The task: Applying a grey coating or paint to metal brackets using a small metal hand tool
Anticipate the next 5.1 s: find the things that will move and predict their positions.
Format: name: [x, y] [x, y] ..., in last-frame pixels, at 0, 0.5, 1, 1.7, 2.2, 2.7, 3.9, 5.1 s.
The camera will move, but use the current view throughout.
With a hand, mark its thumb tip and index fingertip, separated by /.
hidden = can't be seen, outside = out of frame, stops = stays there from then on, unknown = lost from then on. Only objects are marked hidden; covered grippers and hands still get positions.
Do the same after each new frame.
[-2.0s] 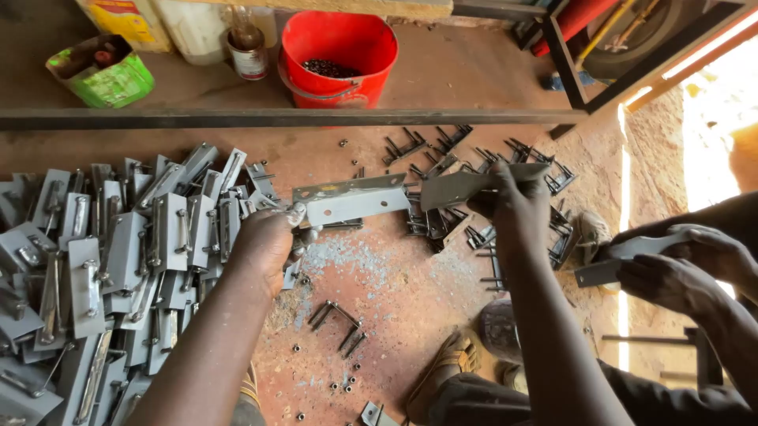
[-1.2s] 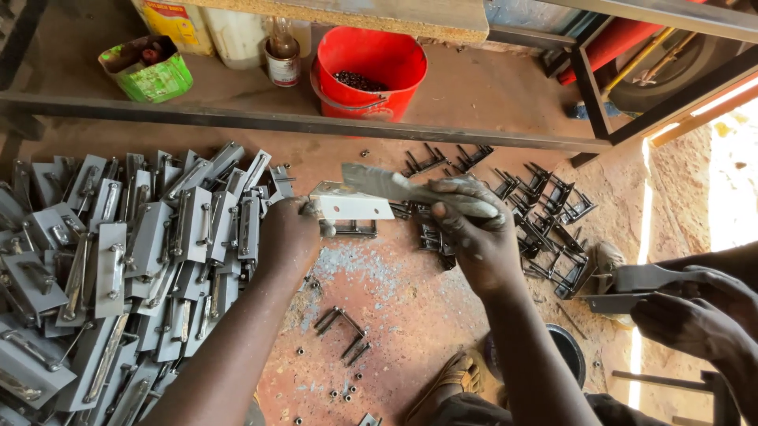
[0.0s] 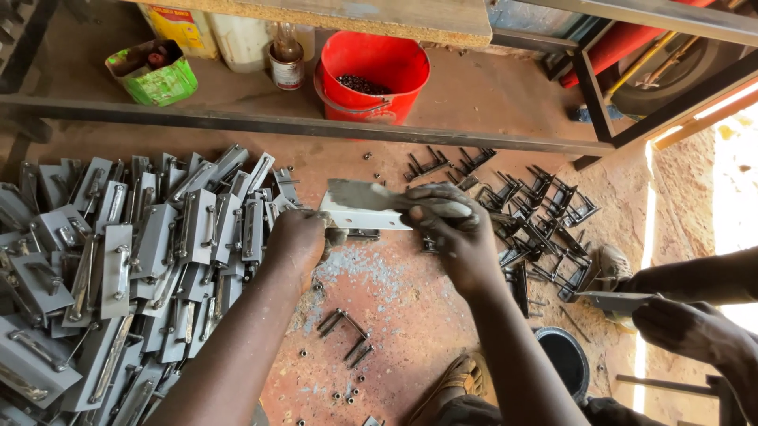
grey metal angle bracket with holes: [366, 218] [366, 218] [368, 215] [358, 199] [360, 199] [372, 213] [361, 194] [366, 206]
grey paint-covered brush: [394, 200] [392, 197] [403, 199] [461, 184] [486, 186] [423, 196] [487, 197] [506, 189]
left hand: [331, 215]/[337, 227] [332, 215]/[335, 225] [323, 216]/[329, 226] [312, 212]/[315, 218] [312, 216]/[315, 220] [331, 220]/[329, 225] [310, 206]/[315, 208] [326, 213]/[328, 218]
right hand: [411, 206]/[413, 194] [401, 205]/[403, 200] [413, 205]/[416, 195] [472, 186]/[473, 178] [498, 191]/[499, 182] [433, 201]/[434, 198] [515, 188]/[512, 190] [520, 190]/[520, 186]

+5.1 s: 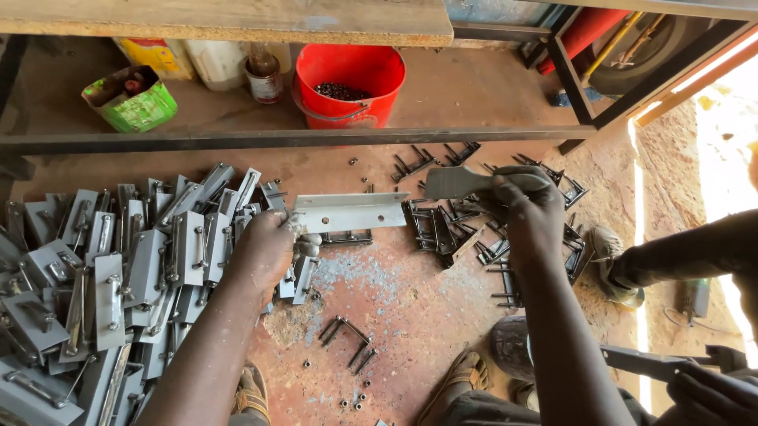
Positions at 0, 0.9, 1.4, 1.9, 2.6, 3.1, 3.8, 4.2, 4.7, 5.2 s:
grey metal angle bracket with holes: [349, 212] [370, 228] [367, 222] [372, 225] [369, 225] [380, 243] [368, 232] [370, 229] [375, 243] [327, 238]
grey paint-covered brush: [482, 182] [447, 210] [459, 208] [437, 199] [472, 205] [415, 199] [413, 210] [422, 210] [418, 193] [475, 210]
left hand: [309, 223]/[313, 228] [317, 226]/[322, 224] [305, 217]/[312, 218] [323, 221]/[331, 216] [308, 217]/[315, 219] [337, 223]/[337, 232] [325, 219]/[320, 225] [326, 218]/[322, 223] [331, 229]/[330, 233] [293, 220]/[298, 218]
right hand: [496, 182]/[495, 178] [449, 201]/[446, 197] [482, 187]/[478, 192] [465, 172]/[461, 173] [490, 188]/[483, 189] [448, 179]/[441, 180] [443, 185]/[438, 186] [448, 185]/[443, 191] [450, 165]/[444, 164] [492, 187]/[491, 192]

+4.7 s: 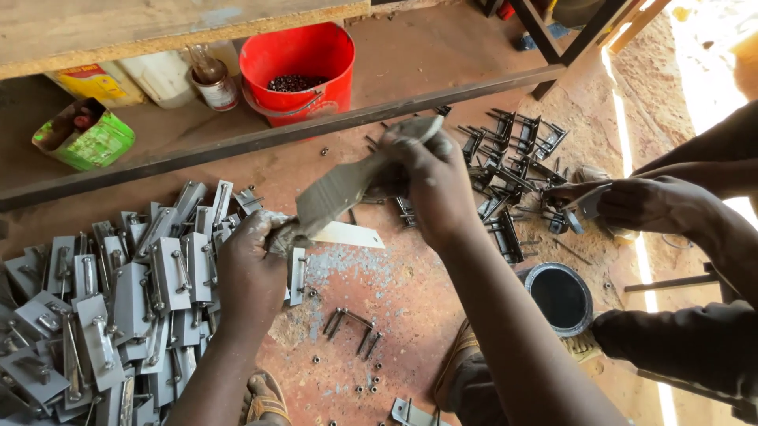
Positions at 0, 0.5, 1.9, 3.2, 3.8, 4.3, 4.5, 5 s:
grey metal angle bracket with holes: [335, 234] [286, 240] [314, 238] [326, 232] [323, 246] [321, 249] [325, 250] [341, 232]
grey paint-covered brush: [362, 175] [436, 179] [340, 206] [496, 208] [556, 294] [562, 291] [571, 295] [542, 246]
left hand: [286, 229]/[287, 234] [246, 228]/[251, 225] [271, 244]/[273, 238] [292, 244]/[295, 231] [290, 257]/[289, 237] [292, 251]/[291, 242] [293, 250]/[294, 243] [300, 231]/[307, 227]
right hand: [388, 139]/[384, 140] [447, 152]/[449, 157] [358, 182]/[362, 186] [500, 206]/[496, 199] [557, 285]/[560, 280] [563, 283]/[567, 285] [587, 286]/[585, 291] [588, 253]/[554, 254]

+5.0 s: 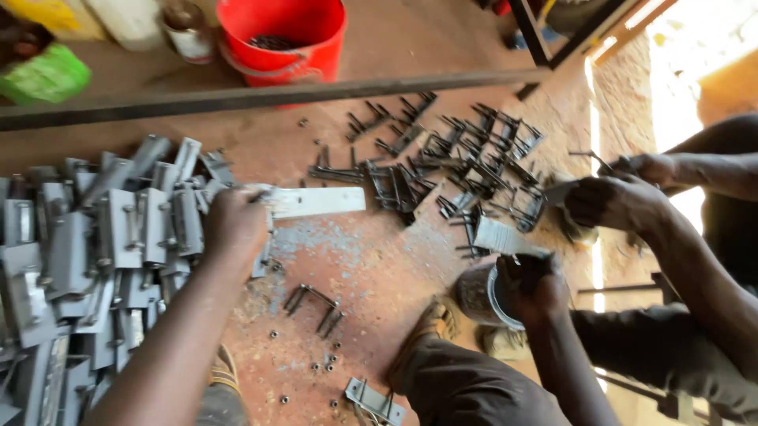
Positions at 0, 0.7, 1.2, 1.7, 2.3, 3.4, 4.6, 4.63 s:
grey metal angle bracket with holes: [314, 202] [305, 195] [305, 194] [294, 183] [285, 177] [301, 189] [289, 174] [289, 173]
grey paint-covered brush: [512, 241] [344, 156] [342, 161] [359, 154] [402, 142] [352, 160] [320, 166] [337, 159]
left hand: [271, 196]/[278, 192] [250, 182]/[256, 176] [253, 179]/[263, 178] [237, 171]/[246, 170] [217, 171]/[225, 170] [250, 183]/[263, 190] [235, 189]/[235, 189] [236, 189]/[236, 188]
right hand: [554, 252]/[522, 251] [361, 139]/[368, 147] [355, 140]/[363, 148] [363, 133]/[373, 136] [413, 123]/[419, 126] [355, 138]/[366, 140] [338, 155]/[345, 145] [352, 147]/[359, 137]

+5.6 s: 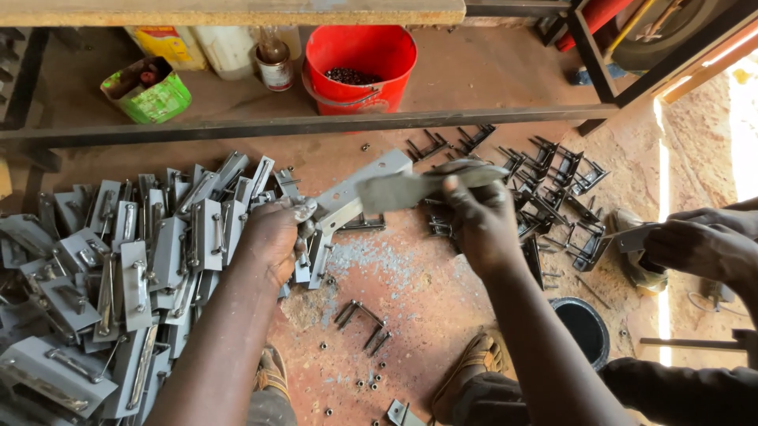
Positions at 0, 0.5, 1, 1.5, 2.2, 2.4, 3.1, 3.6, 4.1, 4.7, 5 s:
grey metal angle bracket with holes: [355, 189] [368, 222] [376, 235] [372, 195] [342, 196] [360, 206] [371, 203] [370, 225] [395, 236] [385, 237] [385, 235]
grey paint-covered brush: [426, 186] [396, 198] [435, 195] [457, 220] [384, 307] [384, 306] [383, 302] [514, 251] [492, 245] [458, 241] [458, 244]
dark square U-bolt: [366, 315] [366, 315] [366, 315] [366, 315] [366, 315] [358, 312] [405, 273] [473, 218] [452, 213] [410, 217] [409, 229]
left hand: [309, 209]/[313, 207] [328, 218]/[336, 220] [334, 224]/[336, 224] [321, 205]/[325, 201] [318, 217]/[328, 215] [332, 229]/[339, 226] [337, 220]/[344, 214] [331, 216]/[333, 210] [359, 230]/[357, 228] [346, 225]/[348, 223] [349, 222]/[351, 221]
right hand: [444, 181]/[446, 178] [411, 181]/[414, 185] [446, 169]/[448, 177] [452, 197]/[451, 197] [378, 315]/[386, 320] [360, 307]/[372, 314] [368, 307]/[375, 301] [477, 220]/[486, 228] [457, 219]/[457, 220] [421, 229]/[427, 232] [418, 241]/[426, 243]

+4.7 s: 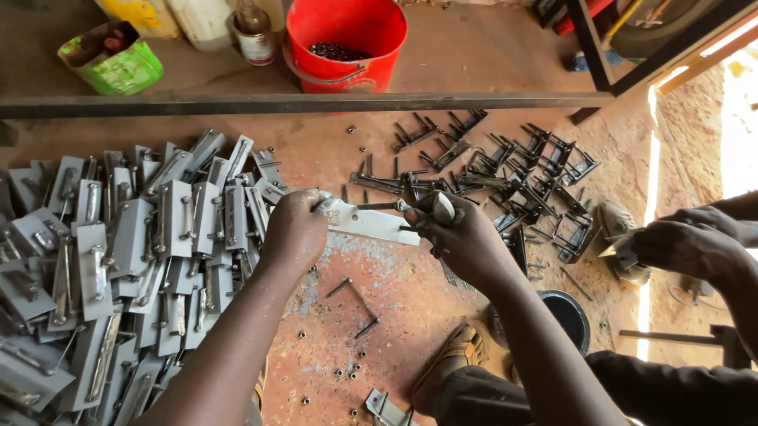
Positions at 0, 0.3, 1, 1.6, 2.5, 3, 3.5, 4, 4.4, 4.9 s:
grey metal angle bracket with holes: [371, 224] [371, 222] [374, 226] [371, 230] [383, 274] [379, 252] [386, 205] [373, 208] [361, 223] [318, 297]
grey paint-covered brush: [448, 231] [447, 235] [445, 234] [427, 235] [419, 240] [424, 255] [412, 276] [393, 286] [401, 289] [382, 243]
dark square U-bolt: [397, 204] [395, 218] [394, 219] [387, 233] [391, 260] [393, 273] [388, 217] [371, 214] [368, 245] [324, 291]
left hand: [329, 210]/[332, 207] [333, 207]/[335, 205] [331, 209]/[334, 207] [343, 214]/[346, 212] [354, 245]/[378, 247] [369, 240]/[381, 235] [370, 243]/[374, 256] [378, 218]/[335, 233] [368, 232]/[328, 240] [313, 295]/[286, 292]
right hand: [408, 217]/[415, 221] [404, 230]/[413, 233] [403, 232]/[412, 229] [397, 242]/[401, 232] [398, 253]/[397, 233] [401, 268]/[401, 273] [395, 228]/[384, 231] [370, 243]/[366, 246] [358, 259]/[352, 269] [380, 229]/[378, 242]

